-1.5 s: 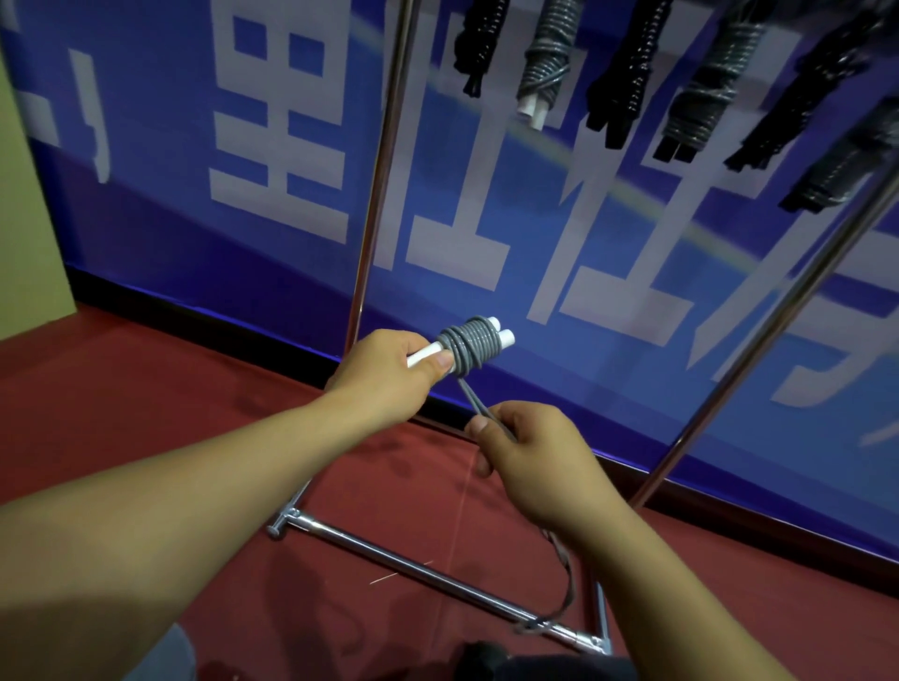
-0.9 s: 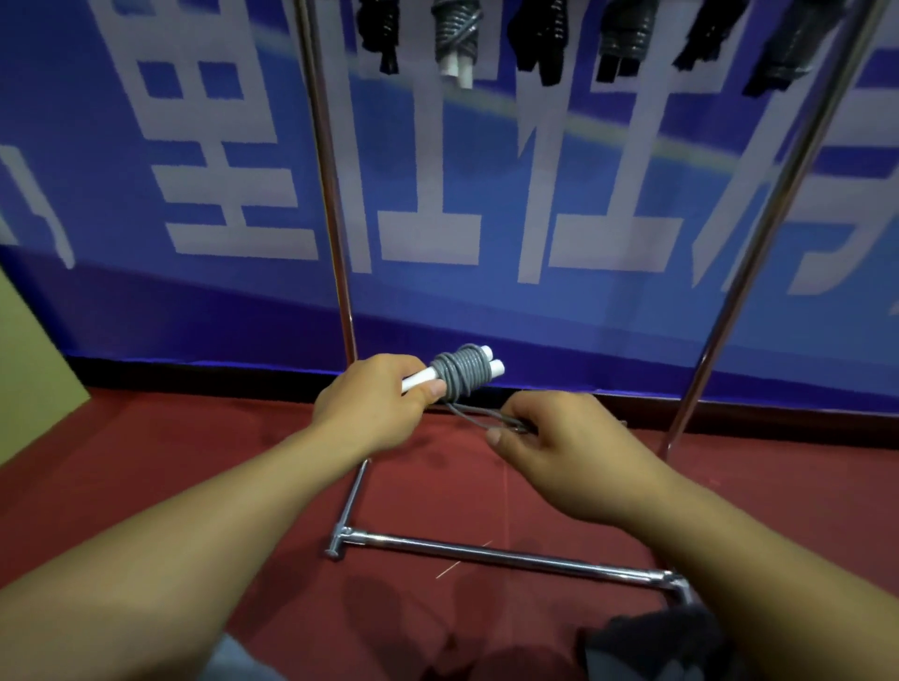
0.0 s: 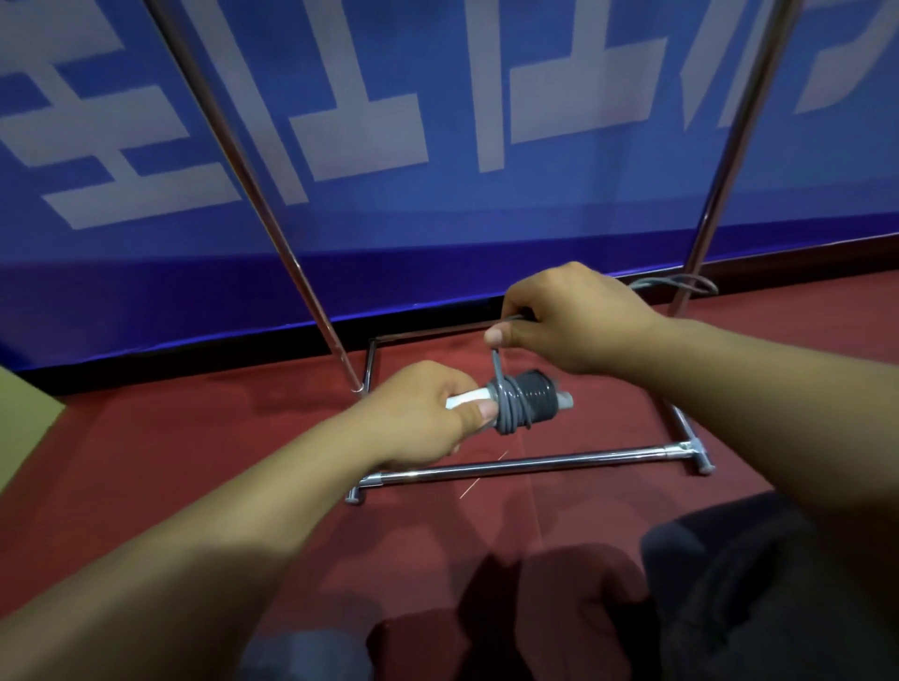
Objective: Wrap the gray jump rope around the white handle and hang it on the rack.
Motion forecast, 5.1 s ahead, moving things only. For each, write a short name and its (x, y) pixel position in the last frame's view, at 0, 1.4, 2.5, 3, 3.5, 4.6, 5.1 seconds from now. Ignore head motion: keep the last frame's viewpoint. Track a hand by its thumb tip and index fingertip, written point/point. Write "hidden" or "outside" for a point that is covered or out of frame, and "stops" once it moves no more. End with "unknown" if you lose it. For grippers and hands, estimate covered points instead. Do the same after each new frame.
gray jump rope with white handles: (514, 402) (494, 295) (440, 298) (461, 302) (465, 291) (480, 354) (510, 410)
left hand: (494, 398)/(473, 425) (484, 326)/(496, 337) (440, 318)/(443, 344) (453, 325)/(445, 341) (448, 322)/(449, 312) (470, 367)/(452, 380) (496, 417)/(468, 427)
right hand: (477, 329)/(508, 325) (494, 335)/(525, 361) (489, 348)/(498, 381) (508, 365)/(511, 378) (508, 351)/(508, 353) (484, 361)/(501, 392) unknown

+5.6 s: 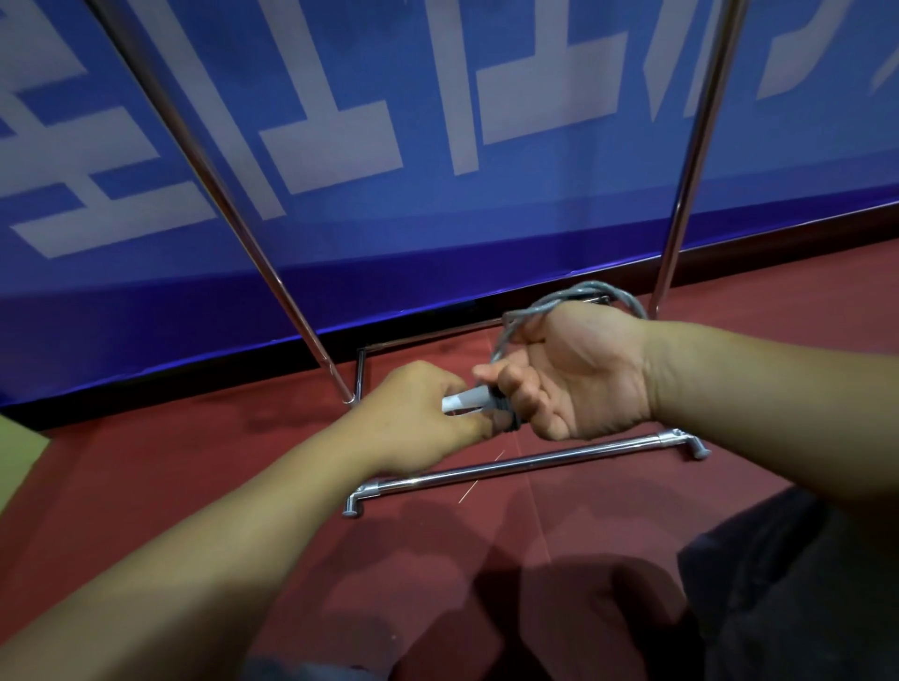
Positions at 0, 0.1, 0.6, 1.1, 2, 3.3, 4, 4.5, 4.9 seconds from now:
gray jump rope with white handles: (497, 402) (513, 420) (535, 411) (544, 382) (518, 330) (447, 322) (446, 365) (483, 419) (529, 444)
left hand: (509, 418)/(441, 429) (510, 437)/(437, 439) (522, 434)/(482, 456) (521, 411)/(491, 442) (482, 349)/(485, 404) (444, 337)/(448, 364) (442, 373)/(425, 405) (461, 424)/(445, 442) (495, 456)/(477, 470)
right hand: (504, 334)/(474, 371) (510, 322)/(470, 349) (510, 356)/(482, 340) (502, 357)/(474, 335) (476, 356)/(476, 369) (465, 378)/(487, 405) (479, 379)/(523, 398) (475, 373)/(514, 382) (479, 383)/(512, 389)

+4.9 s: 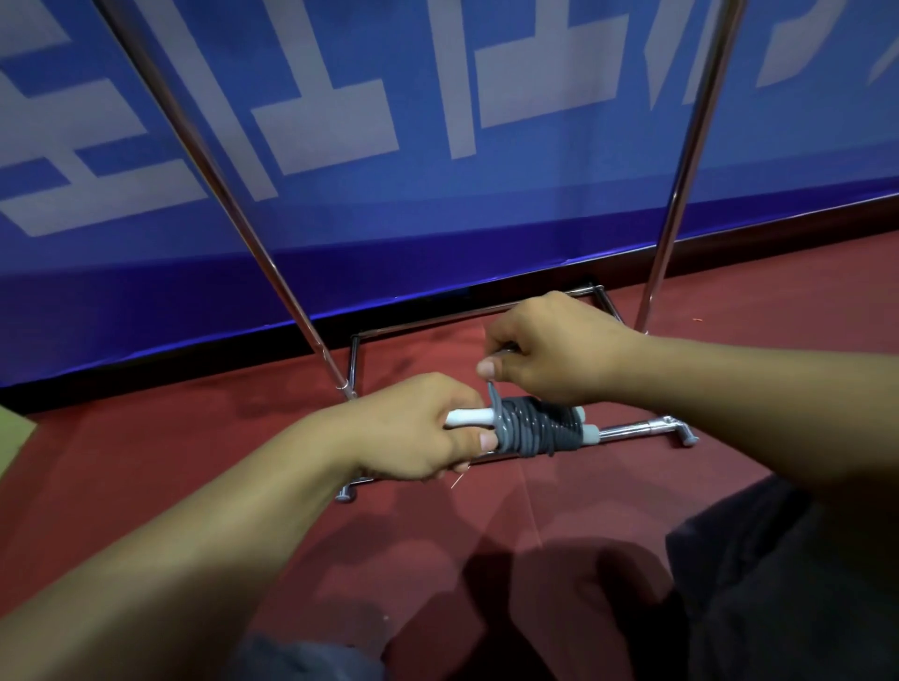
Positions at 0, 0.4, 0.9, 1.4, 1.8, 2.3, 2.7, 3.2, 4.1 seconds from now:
gray jump rope with white handles: (524, 425) (542, 429) (522, 399) (502, 306) (438, 336) (432, 349) (441, 355) (452, 363) (464, 360)
left hand: (490, 438)/(472, 451) (509, 435)/(488, 453) (481, 396)/(484, 393) (454, 283)/(494, 303) (402, 257)/(483, 293) (426, 265)/(472, 317) (453, 283)/(471, 313) (469, 296)/(477, 331) (483, 299)/(486, 334)
right hand: (475, 366)/(507, 371) (478, 363)/(495, 372) (474, 348)/(495, 388) (505, 239)/(520, 293) (449, 275)/(465, 318) (449, 299)/(462, 330) (459, 291)/(481, 303) (487, 264)/(483, 278) (485, 256)/(501, 269)

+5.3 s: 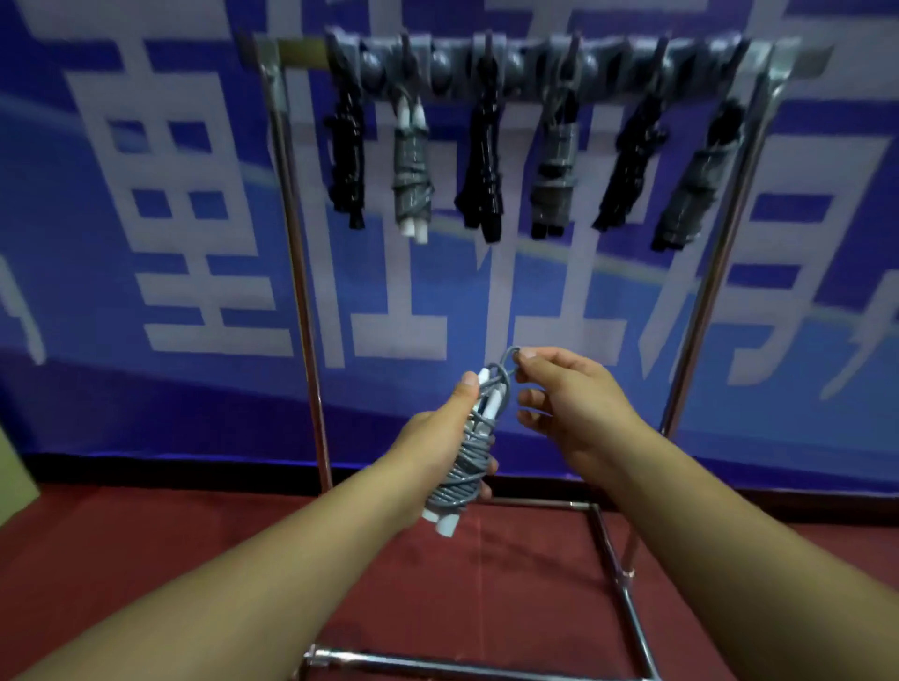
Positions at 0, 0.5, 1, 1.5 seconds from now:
gray jump rope with white handles: (471, 449) (417, 218) (467, 135) (472, 144)
left hand: (479, 374)/(496, 443) (431, 144)/(447, 211) (477, 92)/(481, 128) (441, 168)/(440, 197)
right hand: (515, 354)/(510, 358) (457, 95)/(452, 115) (495, 19)/(491, 23) (513, 106)/(506, 118)

